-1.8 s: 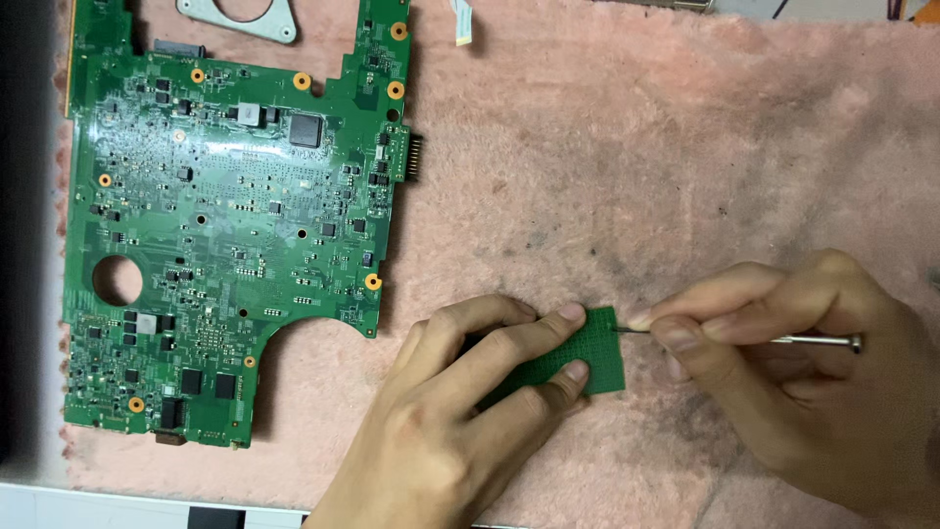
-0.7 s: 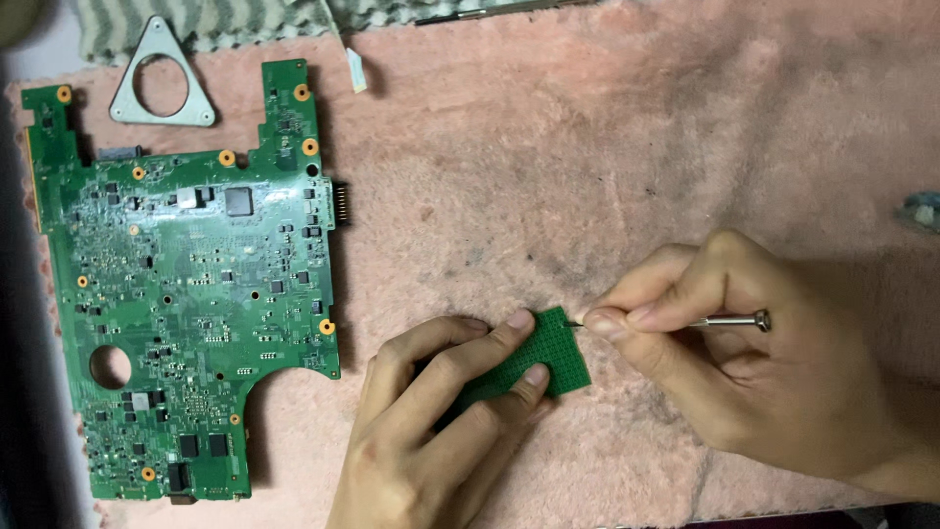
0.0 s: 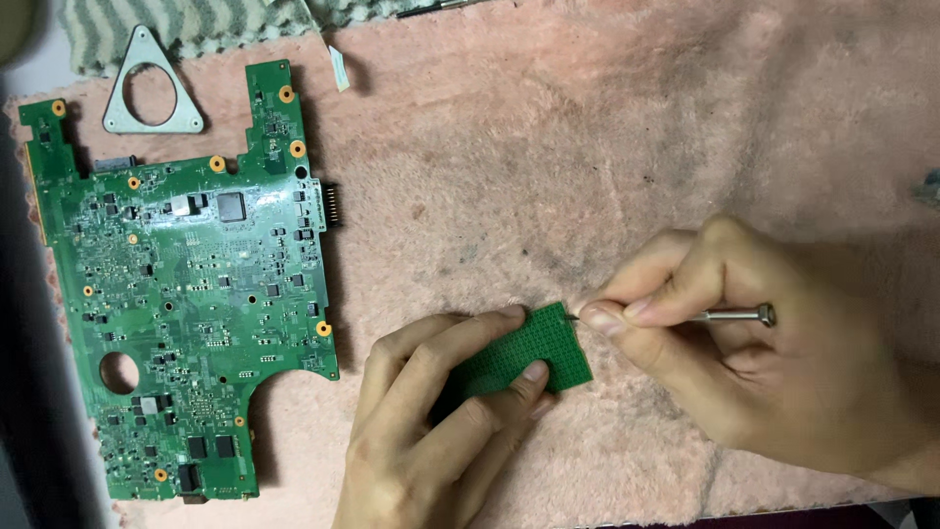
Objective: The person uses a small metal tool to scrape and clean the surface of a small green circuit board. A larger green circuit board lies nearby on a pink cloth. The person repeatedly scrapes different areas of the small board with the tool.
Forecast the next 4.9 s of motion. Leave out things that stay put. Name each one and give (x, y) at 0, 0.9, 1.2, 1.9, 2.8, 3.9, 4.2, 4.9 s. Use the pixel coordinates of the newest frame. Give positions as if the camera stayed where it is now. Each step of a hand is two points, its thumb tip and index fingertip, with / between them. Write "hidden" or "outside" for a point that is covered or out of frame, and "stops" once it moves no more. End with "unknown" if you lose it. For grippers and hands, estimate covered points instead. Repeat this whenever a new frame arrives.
small green perforated circuit board: (514, 360) (506, 363) (504, 362) (502, 363) (501, 363) stops
small metal precision screwdriver: (674, 316) (683, 322) (678, 324) (676, 321) (679, 320) (677, 320) (678, 321) (699, 317)
left hand: (547, 393)/(532, 403) (532, 398)/(509, 404) (532, 397)/(513, 402) (533, 401)/(503, 416) (532, 397)/(507, 410) (527, 402)/(510, 407) (528, 400)/(506, 406) (526, 401)/(511, 399)
right hand: (612, 339)/(654, 338) (612, 331)/(657, 334) (612, 339)/(627, 336) (616, 336)/(643, 320) (628, 335)/(631, 327) (621, 329)/(638, 329) (628, 330)/(631, 315) (645, 316)/(679, 314)

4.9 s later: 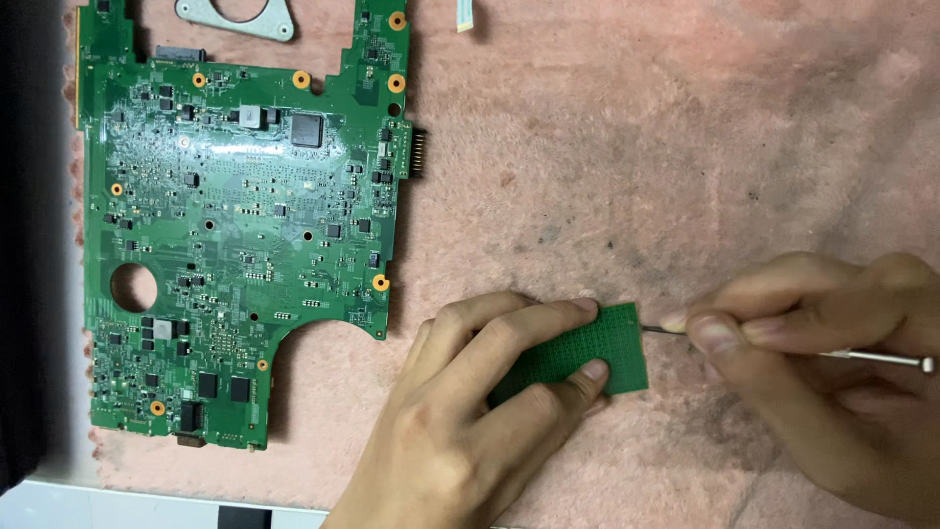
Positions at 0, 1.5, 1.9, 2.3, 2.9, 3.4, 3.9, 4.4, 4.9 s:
small metal precision screwdriver: (789, 347) (772, 352) (781, 347) (777, 344) (774, 345) (764, 341) (775, 347) (767, 346) (775, 346)
right hand: (720, 336)/(772, 340) (701, 350)/(695, 350) (715, 337)/(724, 338) (704, 351)/(717, 330) (690, 333)/(671, 346) (694, 332)/(697, 370) (708, 338)/(752, 344) (699, 342)/(706, 361) (710, 336)/(720, 355)

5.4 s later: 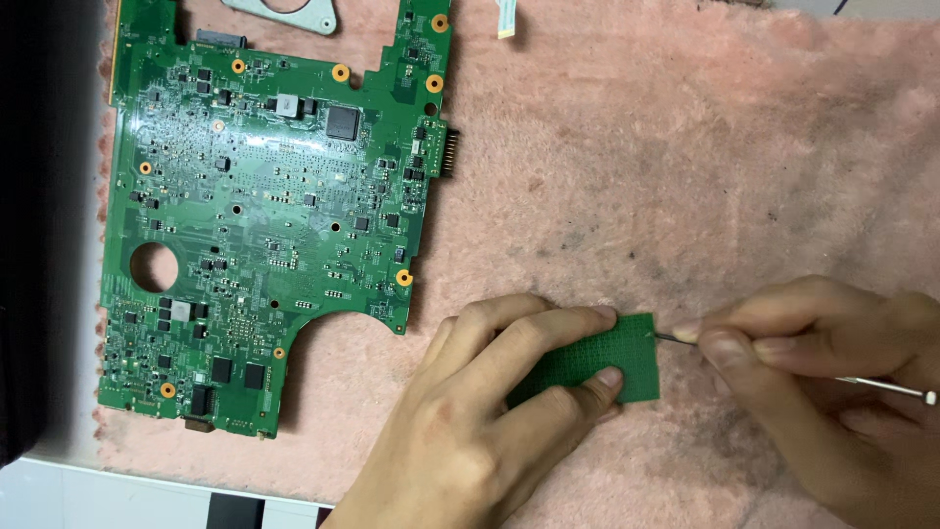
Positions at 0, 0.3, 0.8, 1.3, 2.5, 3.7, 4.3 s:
small green perforated circuit board: (583, 361) (583, 362) (584, 361) (585, 362) (588, 397) (657, 483) (649, 479)
small metal precision screwdriver: (795, 366) (795, 367) (794, 364) (796, 352) (898, 323) outside outside
left hand: (613, 409)/(592, 395) (613, 409)/(590, 398) (615, 405)/(594, 393) (614, 406)/(594, 394) (607, 411)/(613, 338) (588, 376)/(735, 372) (624, 431)/(710, 380)
right hand: (726, 347)/(752, 364) (723, 343)/(718, 384) (728, 348)/(768, 365) (710, 332)/(698, 363) (853, 286)/(806, 321) (890, 261)/outside (904, 271)/outside

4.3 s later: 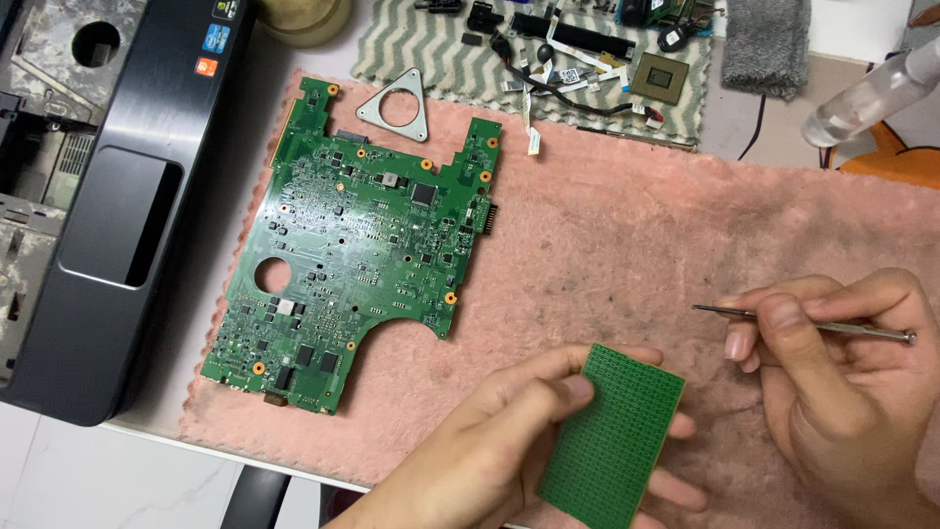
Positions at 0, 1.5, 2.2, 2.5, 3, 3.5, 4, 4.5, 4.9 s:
small green perforated circuit board: (613, 438) (580, 418) (590, 424) (605, 426) (601, 419) stops
small metal precision screwdriver: (806, 322) (799, 323) (807, 331) (776, 403) (727, 400) (716, 398) (708, 407) (701, 414) (703, 422)
left hand: (595, 395)/(655, 373) (570, 359)/(621, 377) (580, 424)/(632, 357) (623, 424)/(654, 402) (620, 422)/(650, 405) (614, 415)/(636, 399) (617, 419)/(643, 400) (619, 415)/(645, 404) (617, 418)/(643, 387)
right hand: (781, 314)/(822, 321) (772, 309)/(812, 323) (781, 313)/(759, 336) (726, 392)/(698, 387) (677, 404)/(719, 400) (672, 395)/(716, 396) (660, 410)/(656, 398) (661, 423)/(673, 393) (663, 432)/(677, 405)

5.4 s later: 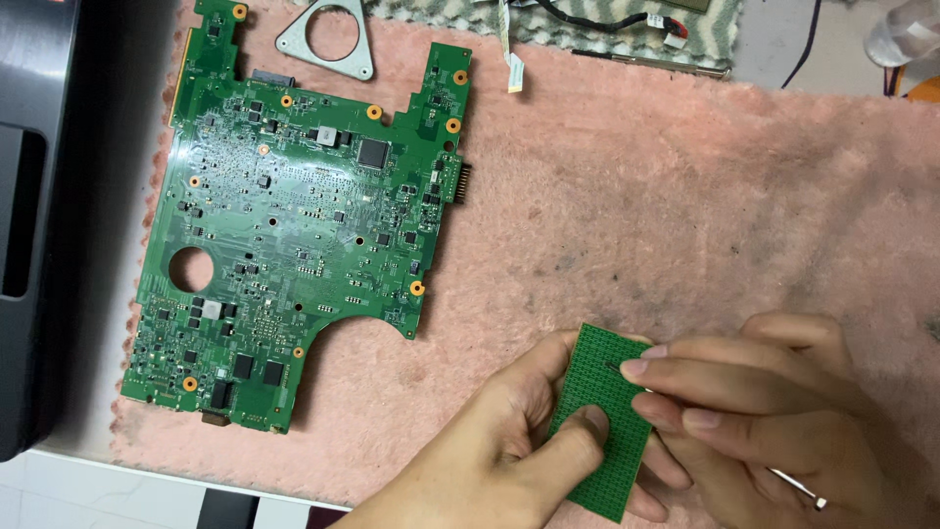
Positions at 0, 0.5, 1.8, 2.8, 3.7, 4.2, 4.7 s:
left hand: (620, 419)/(641, 393) (618, 416)/(639, 394) (624, 422)/(652, 392) (619, 415)/(654, 370) (613, 416)/(631, 389) (611, 417)/(632, 376) (614, 414)/(639, 379)
right hand: (658, 434)/(697, 427) (662, 419)/(688, 423) (691, 435)/(682, 412) (704, 469)/(697, 419) (695, 436)/(667, 400) (647, 450)/(751, 382) (670, 432)/(743, 371)

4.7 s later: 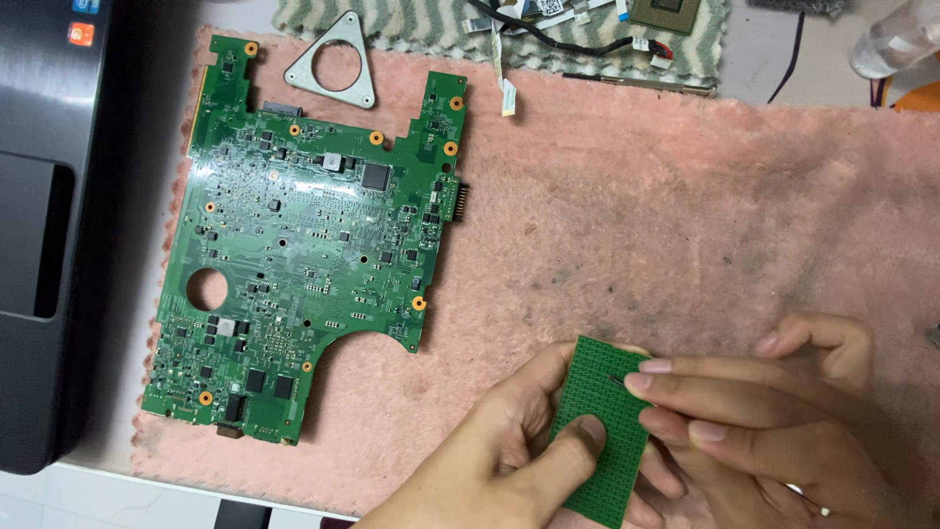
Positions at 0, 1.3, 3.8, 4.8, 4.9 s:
small green perforated circuit board: (599, 432) (598, 431) (588, 409) (583, 417) (582, 421)
small metal precision screwdriver: (718, 442) (721, 442) (822, 474) (751, 464) (721, 462)
left hand: (613, 426)/(637, 391) (613, 425)/(638, 390) (573, 410)/(619, 322) (547, 354)/(635, 335) (553, 367)/(631, 341)
right hand: (672, 443)/(743, 382) (651, 430)/(739, 383) outside/(762, 442) (730, 489)/(679, 408) outside/(659, 409)

